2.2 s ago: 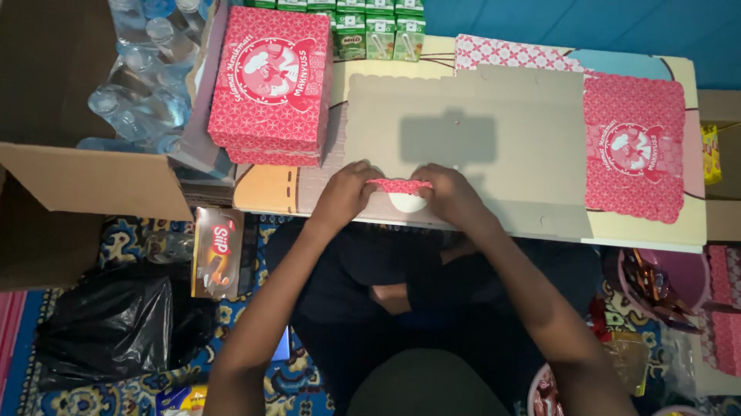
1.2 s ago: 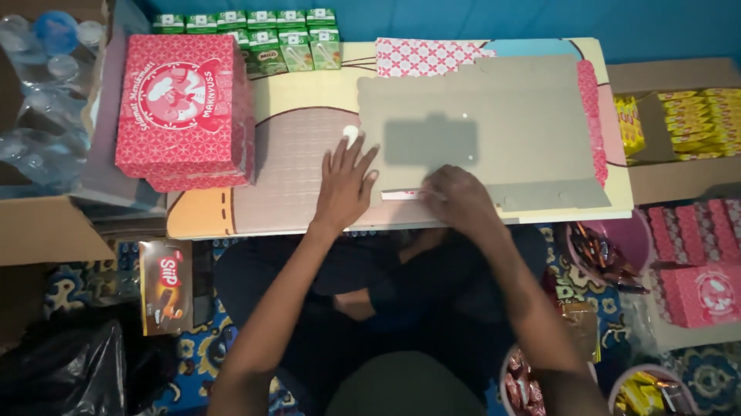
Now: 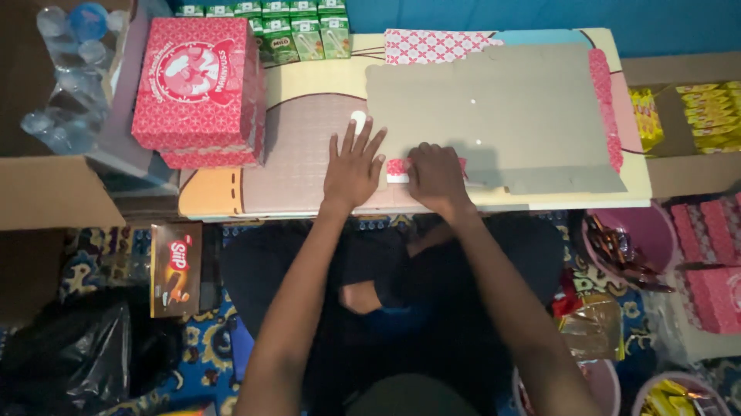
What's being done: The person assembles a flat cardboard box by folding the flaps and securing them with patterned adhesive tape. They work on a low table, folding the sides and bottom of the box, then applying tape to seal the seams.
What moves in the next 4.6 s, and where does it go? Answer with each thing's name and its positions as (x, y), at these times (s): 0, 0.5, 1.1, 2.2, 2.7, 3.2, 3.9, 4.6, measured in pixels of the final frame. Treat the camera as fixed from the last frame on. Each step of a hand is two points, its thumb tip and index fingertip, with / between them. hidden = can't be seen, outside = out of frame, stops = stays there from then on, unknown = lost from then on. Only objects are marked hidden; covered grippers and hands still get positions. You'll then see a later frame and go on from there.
left hand: (381, 158)/(383, 128) (379, 154)/(381, 126) (380, 159)/(382, 129) (404, 172)/(388, 133) (402, 175)/(389, 137) (405, 180)/(390, 135) (409, 187)/(390, 137) (408, 195)/(388, 137)
right hand: (409, 166)/(412, 163) (447, 177)/(450, 175) (455, 179)/(454, 176) (464, 158)/(463, 156) (460, 171)/(464, 173) (464, 174)/(465, 171) (441, 183)/(445, 180) (409, 179)/(413, 179)

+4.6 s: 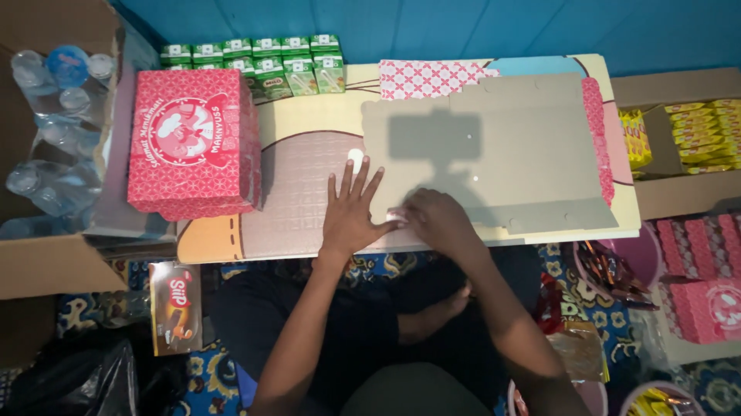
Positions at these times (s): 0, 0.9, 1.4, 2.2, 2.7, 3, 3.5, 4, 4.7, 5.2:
left hand: (403, 227)/(381, 168) (405, 226)/(382, 168) (403, 229)/(383, 169) (407, 226)/(384, 168) (416, 227)/(392, 170) (414, 212)/(413, 211) (415, 208)/(413, 206) (421, 212)/(423, 206) (423, 212)/(424, 203) (419, 212)/(415, 204)
right hand: (404, 213)/(407, 212) (399, 208)/(401, 210) (396, 212)/(396, 211) (437, 208)/(435, 206) (454, 215)/(456, 208) (459, 212)/(459, 208) (460, 208)/(457, 204) (459, 209)/(455, 204) (454, 204)/(449, 202) (449, 205)/(445, 202)

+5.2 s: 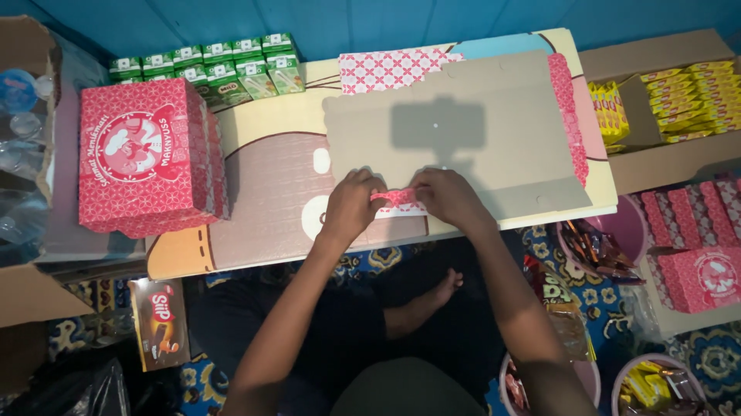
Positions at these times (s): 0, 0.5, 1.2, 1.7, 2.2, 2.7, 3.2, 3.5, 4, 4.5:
left hand: (388, 203)/(383, 195) (383, 206)/(376, 199) (380, 203)/(377, 196) (368, 217)/(349, 171) (366, 218)/(341, 169) (362, 222)/(341, 171) (361, 222)/(340, 172) (362, 223)/(340, 173) (367, 223)/(343, 172) (385, 207)/(385, 206)
right hand: (417, 193)/(413, 191) (415, 196)/(413, 197) (409, 194)/(403, 193) (393, 206)/(391, 200) (379, 197)/(377, 196) (364, 210)/(367, 207) (359, 214)/(364, 207) (359, 204)/(362, 207) (406, 208)/(407, 191) (427, 200)/(426, 197)

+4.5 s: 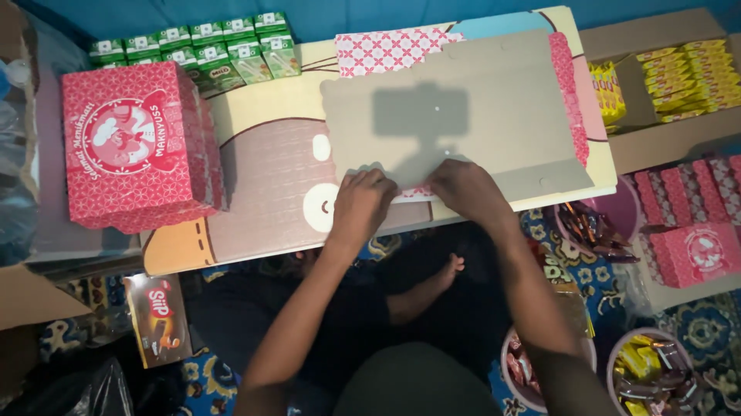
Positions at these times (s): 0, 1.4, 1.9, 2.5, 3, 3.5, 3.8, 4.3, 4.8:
left hand: (392, 192)/(392, 192) (396, 194)/(399, 191) (396, 191)/(397, 187) (389, 194)/(385, 191) (384, 201)/(380, 191) (373, 198)/(370, 192) (375, 200)/(368, 196) (367, 205)/(356, 198) (356, 199)/(352, 193)
right hand: (434, 185)/(432, 182) (420, 187)/(420, 188) (422, 186)/(418, 184) (431, 184)/(429, 177) (431, 192)/(427, 185) (409, 190)/(409, 188) (403, 198)/(402, 192) (392, 201)/(393, 194) (387, 195)/(386, 188)

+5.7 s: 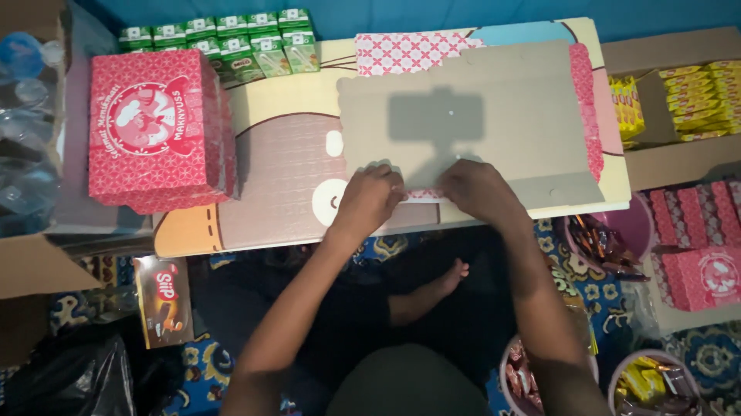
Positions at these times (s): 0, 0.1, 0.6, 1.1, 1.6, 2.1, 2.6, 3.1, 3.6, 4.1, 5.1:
left hand: (400, 196)/(398, 192) (397, 193)/(399, 195) (399, 191)/(396, 187) (383, 231)/(382, 205) (354, 223)/(349, 200) (362, 218)/(360, 199) (361, 200)/(360, 193) (354, 214)/(360, 202) (359, 200)/(359, 194) (355, 198)/(359, 186) (357, 201)/(359, 194)
right hand: (445, 189)/(444, 183) (449, 192)/(446, 184) (444, 185)/(443, 178) (435, 224)/(432, 196) (390, 217)/(382, 184) (376, 218)/(369, 191) stops

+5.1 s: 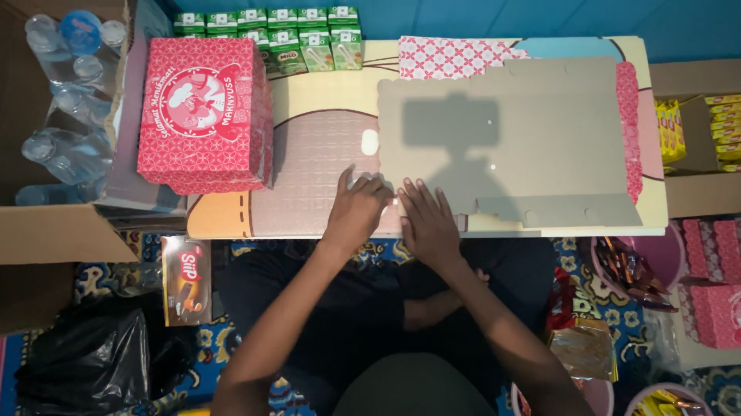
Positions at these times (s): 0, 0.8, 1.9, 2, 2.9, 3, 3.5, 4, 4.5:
left hand: (388, 203)/(390, 195) (388, 219)/(391, 206) (389, 222)/(389, 205) (390, 224)/(389, 205) (385, 198)/(386, 187) (384, 184)/(383, 170) (356, 136)/(367, 117) (353, 132)/(372, 113) (377, 122)/(365, 106)
right hand: (404, 218)/(401, 190) (421, 223)/(419, 205) (428, 220)/(424, 205) (427, 225)/(425, 203) (399, 138)/(409, 102) stops

